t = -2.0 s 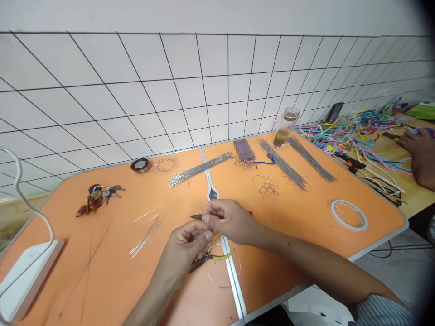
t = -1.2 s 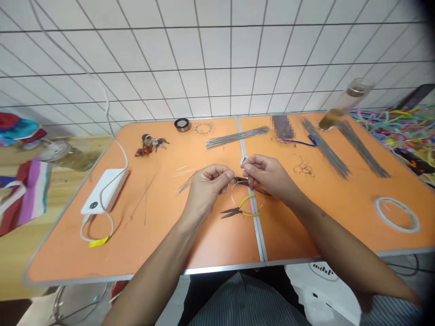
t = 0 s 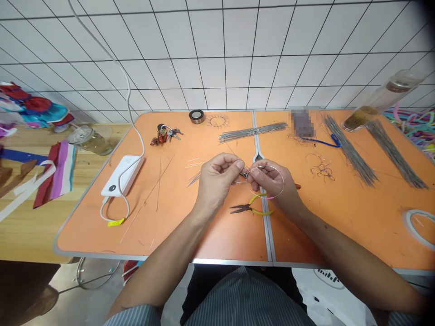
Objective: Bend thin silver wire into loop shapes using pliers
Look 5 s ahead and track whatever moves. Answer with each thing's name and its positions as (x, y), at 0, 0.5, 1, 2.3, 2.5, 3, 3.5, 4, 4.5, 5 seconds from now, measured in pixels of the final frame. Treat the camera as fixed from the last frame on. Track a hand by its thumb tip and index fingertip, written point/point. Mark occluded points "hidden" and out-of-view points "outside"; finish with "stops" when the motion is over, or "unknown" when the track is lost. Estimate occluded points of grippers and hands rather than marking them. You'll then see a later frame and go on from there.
thin silver wire loop: (260, 178) (255, 175) (253, 172) (252, 170) (245, 168) (248, 167) (248, 163) (242, 163) (242, 167) (242, 168)
red-handled long-nose pliers: (258, 180) (258, 180) (258, 180) (258, 180) (258, 180) (266, 180) (275, 181) (266, 178) stops
left hand: (245, 160)/(241, 167) (248, 164)/(244, 168) (252, 161)/(245, 175) (250, 163)/(248, 169) (243, 157)/(240, 162) (239, 155)/(238, 160) (230, 151)/(227, 157) (230, 149)/(225, 157) (233, 152)/(227, 161) (233, 152)/(228, 161)
right hand: (250, 169)/(251, 176) (250, 172)/(253, 177) (260, 175)/(257, 180) (260, 169)/(258, 172) (284, 173)/(282, 166) (280, 189)/(275, 181) (281, 188)/(274, 192) (274, 183)/(261, 174) stops

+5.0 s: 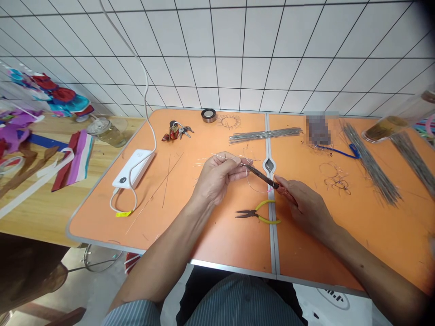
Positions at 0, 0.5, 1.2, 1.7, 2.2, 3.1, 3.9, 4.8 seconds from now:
right hand: (283, 192)/(273, 179) (283, 192)/(272, 179) (283, 193)/(274, 180) (279, 195)/(269, 193) (274, 198)/(272, 203) (274, 199)/(269, 204) (274, 200)/(275, 208) (274, 198)/(271, 203)

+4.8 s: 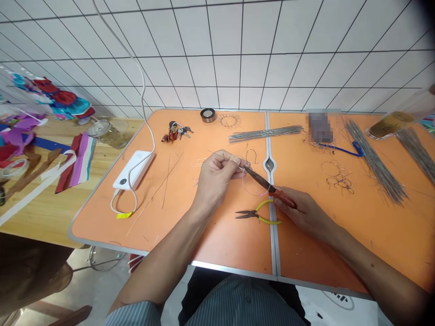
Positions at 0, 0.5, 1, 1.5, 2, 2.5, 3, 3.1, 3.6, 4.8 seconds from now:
thin silver wire loop: (251, 177) (250, 176) (234, 162) (251, 174) (252, 177) (249, 177) (240, 165) (241, 167) (241, 170) (239, 171)
red-handled long-nose pliers: (272, 189) (274, 188) (278, 190) (289, 165) (288, 168) (282, 172) (269, 184) (268, 187) (266, 187) (263, 187)
left hand: (243, 155)/(237, 163) (242, 151)/(239, 159) (224, 140)/(222, 151) (248, 154)/(242, 163) (249, 158)/(245, 165) (246, 158)/(242, 161) (227, 147)/(223, 150) (228, 147)/(225, 151) (234, 148)/(229, 152) (229, 150)/(226, 153)
right hand: (275, 198)/(271, 202) (276, 194)/(273, 201) (282, 193)/(280, 198) (268, 178)/(274, 173) (271, 181)/(277, 178) (273, 179)/(272, 183) (268, 194)/(266, 199) (266, 196)/(264, 199) (265, 197)/(258, 199) (262, 196)/(259, 200)

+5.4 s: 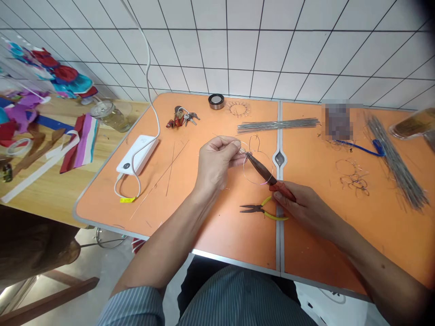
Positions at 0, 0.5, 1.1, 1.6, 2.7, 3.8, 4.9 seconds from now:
thin silver wire loop: (251, 164) (252, 164) (251, 165) (250, 165) (245, 166) (253, 170) (275, 172)
red-handled long-nose pliers: (274, 182) (274, 183) (275, 183) (275, 184) (275, 184) (313, 201) (311, 208)
left hand: (243, 141)/(238, 144) (244, 141)/(239, 144) (247, 141)/(240, 144) (249, 139)/(239, 144) (246, 143)/(241, 146) (255, 142)/(250, 148) (270, 147)/(267, 163)
right hand: (273, 191)/(270, 195) (274, 191)/(271, 197) (275, 191)/(272, 198) (274, 192)/(273, 199) (269, 192)/(281, 203) (312, 205)/(314, 195) (280, 164)/(279, 171)

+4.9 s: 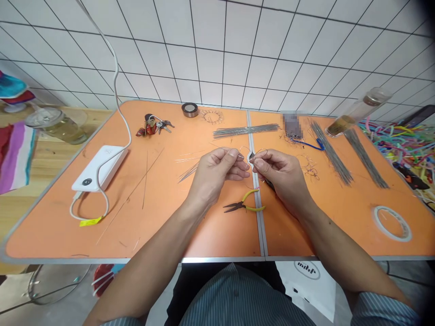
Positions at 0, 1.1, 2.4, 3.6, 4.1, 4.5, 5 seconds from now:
thin silver wire loop: (249, 166) (241, 172) (260, 168) (258, 171) (252, 169) (253, 173) (252, 176)
left hand: (243, 145)/(242, 160) (249, 160)/(248, 167) (261, 169)/(255, 173) (262, 173)/(253, 175) (258, 167)/(249, 169) (262, 172)/(253, 174) (259, 170)/(252, 171)
right hand: (252, 159)/(252, 165) (254, 155)/(252, 145) (258, 155)/(263, 162) (257, 157)/(260, 160) (252, 163)/(255, 165) (256, 170)/(257, 169) (262, 157)/(260, 151)

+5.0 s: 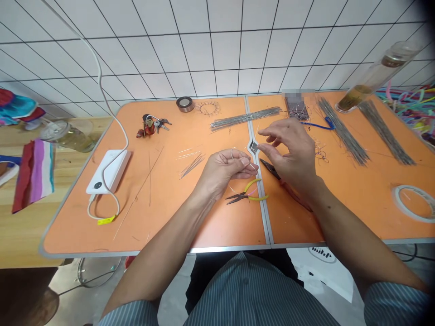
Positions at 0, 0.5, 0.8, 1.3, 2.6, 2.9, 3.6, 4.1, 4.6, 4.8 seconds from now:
thin silver wire loop: (249, 166) (252, 161) (252, 158) (252, 158) (253, 157) (253, 158) (253, 157) (252, 155) (248, 157) (248, 158)
left hand: (255, 158)/(249, 161) (257, 161)/(253, 162) (257, 160)/(252, 161) (256, 157)/(250, 159) (255, 157)/(249, 159) (254, 156)/(248, 157) (257, 158)/(251, 159) (250, 153)/(243, 155) (243, 148)/(240, 153) (244, 147)/(241, 152)
right hand: (259, 145)/(256, 138) (261, 146)/(254, 151) (261, 147)/(255, 152) (259, 146)/(257, 150) (257, 152)/(255, 155) (255, 152)/(255, 154) (252, 150)/(253, 150) (252, 150)/(252, 150) (250, 155)/(251, 158) (251, 156)/(252, 159)

